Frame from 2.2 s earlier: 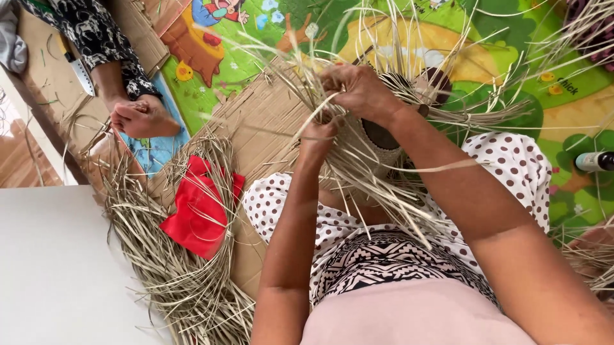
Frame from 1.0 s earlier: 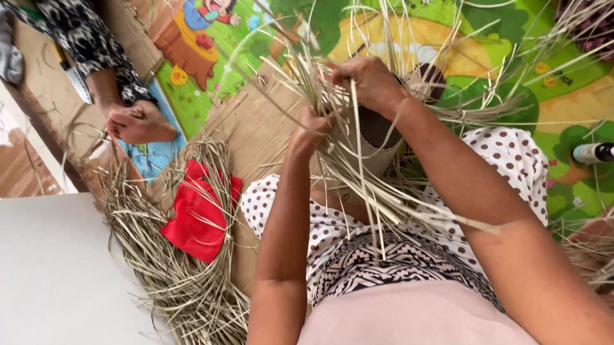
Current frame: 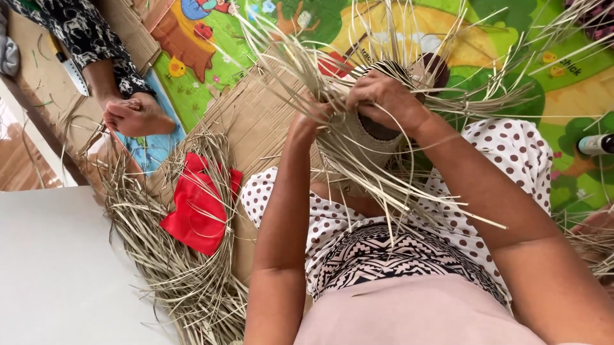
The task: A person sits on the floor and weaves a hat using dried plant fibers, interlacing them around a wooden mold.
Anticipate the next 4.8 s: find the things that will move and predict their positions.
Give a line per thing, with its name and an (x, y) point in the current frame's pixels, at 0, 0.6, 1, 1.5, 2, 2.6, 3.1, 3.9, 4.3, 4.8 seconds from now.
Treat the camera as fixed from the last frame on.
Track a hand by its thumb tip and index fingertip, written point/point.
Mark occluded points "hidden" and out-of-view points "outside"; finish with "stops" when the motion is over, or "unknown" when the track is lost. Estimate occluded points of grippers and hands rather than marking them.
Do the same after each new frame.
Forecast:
partly woven straw hat on wooden mold: (367, 132) (365, 131) (368, 130) (368, 130) (372, 129) (369, 132) (369, 130) (370, 129) (376, 128) (388, 124)
left hand: (339, 103)/(332, 98) (342, 98)/(338, 97) (346, 96)/(338, 97) (347, 101)/(342, 101) (350, 91)/(340, 96) (353, 95)/(342, 92) (358, 96)/(348, 101) (352, 98)/(344, 95) (348, 97)/(341, 106) (345, 123)/(343, 125)
right hand: (355, 108)/(350, 106) (338, 93)/(340, 87) (352, 100)/(351, 102) (342, 76)/(338, 74) (345, 89)/(346, 86) (351, 120)/(350, 120) (372, 90)/(374, 92) unknown

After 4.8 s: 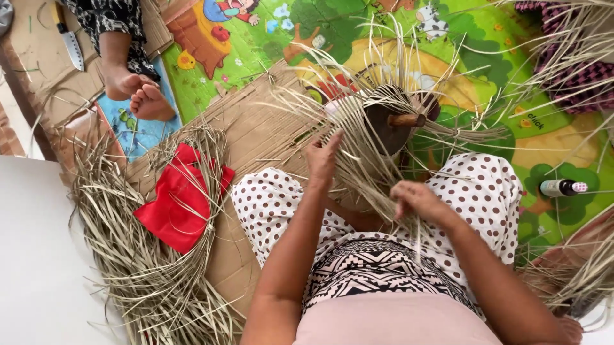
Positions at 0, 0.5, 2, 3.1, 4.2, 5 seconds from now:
partly woven straw hat on wooden mold: (374, 136) (367, 135) (366, 135) (378, 135) (356, 149) (362, 144)
left hand: (337, 130)/(333, 133) (356, 148)/(344, 148) (355, 116)/(349, 119) (336, 147)/(335, 150) (310, 170)/(310, 165) (313, 162)/(315, 160)
right hand: (396, 185)/(388, 192) (390, 112)/(394, 121) (354, 111)/(352, 107) (357, 135)/(353, 130) (340, 177)/(326, 172) (323, 157)/(321, 152)

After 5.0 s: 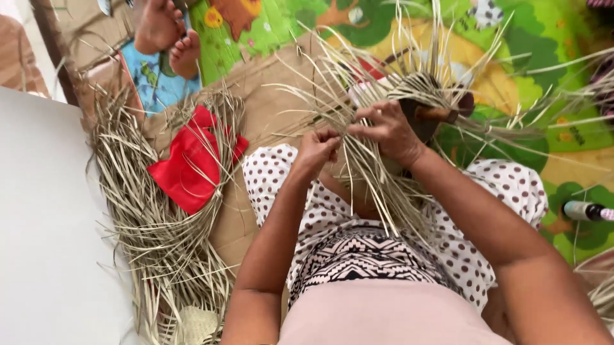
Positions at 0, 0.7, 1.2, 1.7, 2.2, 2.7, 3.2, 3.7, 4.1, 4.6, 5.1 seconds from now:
left hand: (338, 141)/(340, 140) (343, 141)/(345, 139) (342, 141)/(347, 142) (349, 142)/(354, 138) (350, 138)/(351, 137) (349, 133)/(351, 134) (354, 138)/(353, 133) (359, 128)/(361, 135) (367, 133)/(359, 144) (354, 125)/(352, 127) (358, 130)/(361, 133)
right hand: (352, 137)/(351, 132) (347, 131)/(348, 131) (345, 132)/(346, 132) (347, 141)/(351, 139) (338, 127)/(337, 119) (357, 140)/(355, 139) (353, 133)/(352, 127) (344, 109)/(343, 104) (351, 107)/(356, 108) (357, 124)/(357, 117) (349, 117)/(347, 113)

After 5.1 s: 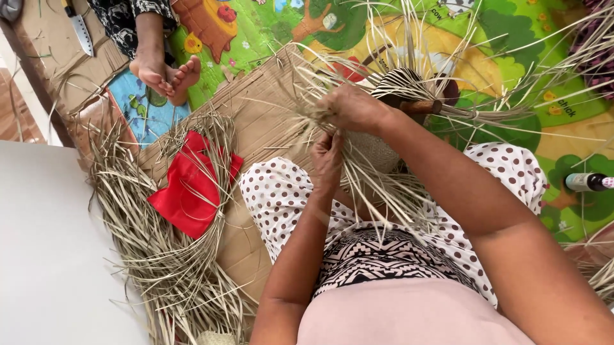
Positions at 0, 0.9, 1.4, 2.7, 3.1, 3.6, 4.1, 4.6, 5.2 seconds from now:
left hand: (341, 132)/(344, 134) (342, 130)/(342, 129) (347, 129)/(352, 132) (349, 125)/(351, 129) (344, 124)/(342, 122) (351, 118)/(352, 123) (348, 121)/(348, 123) (353, 119)/(351, 112) (351, 115)/(347, 111)
right hand: (330, 120)/(328, 116) (350, 119)/(353, 120) (348, 112)/(344, 113) (332, 115)/(335, 107) (346, 122)/(346, 119) (334, 101)/(331, 97) (359, 113)/(359, 108) (352, 114)/(362, 112) (358, 112)/(365, 108)

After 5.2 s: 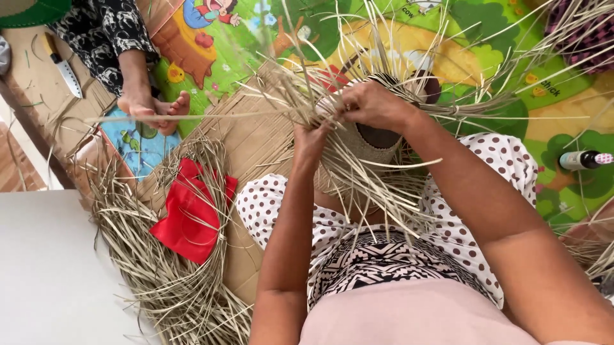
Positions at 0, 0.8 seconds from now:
right hand: (340, 121)/(347, 115) (337, 107)/(340, 104)

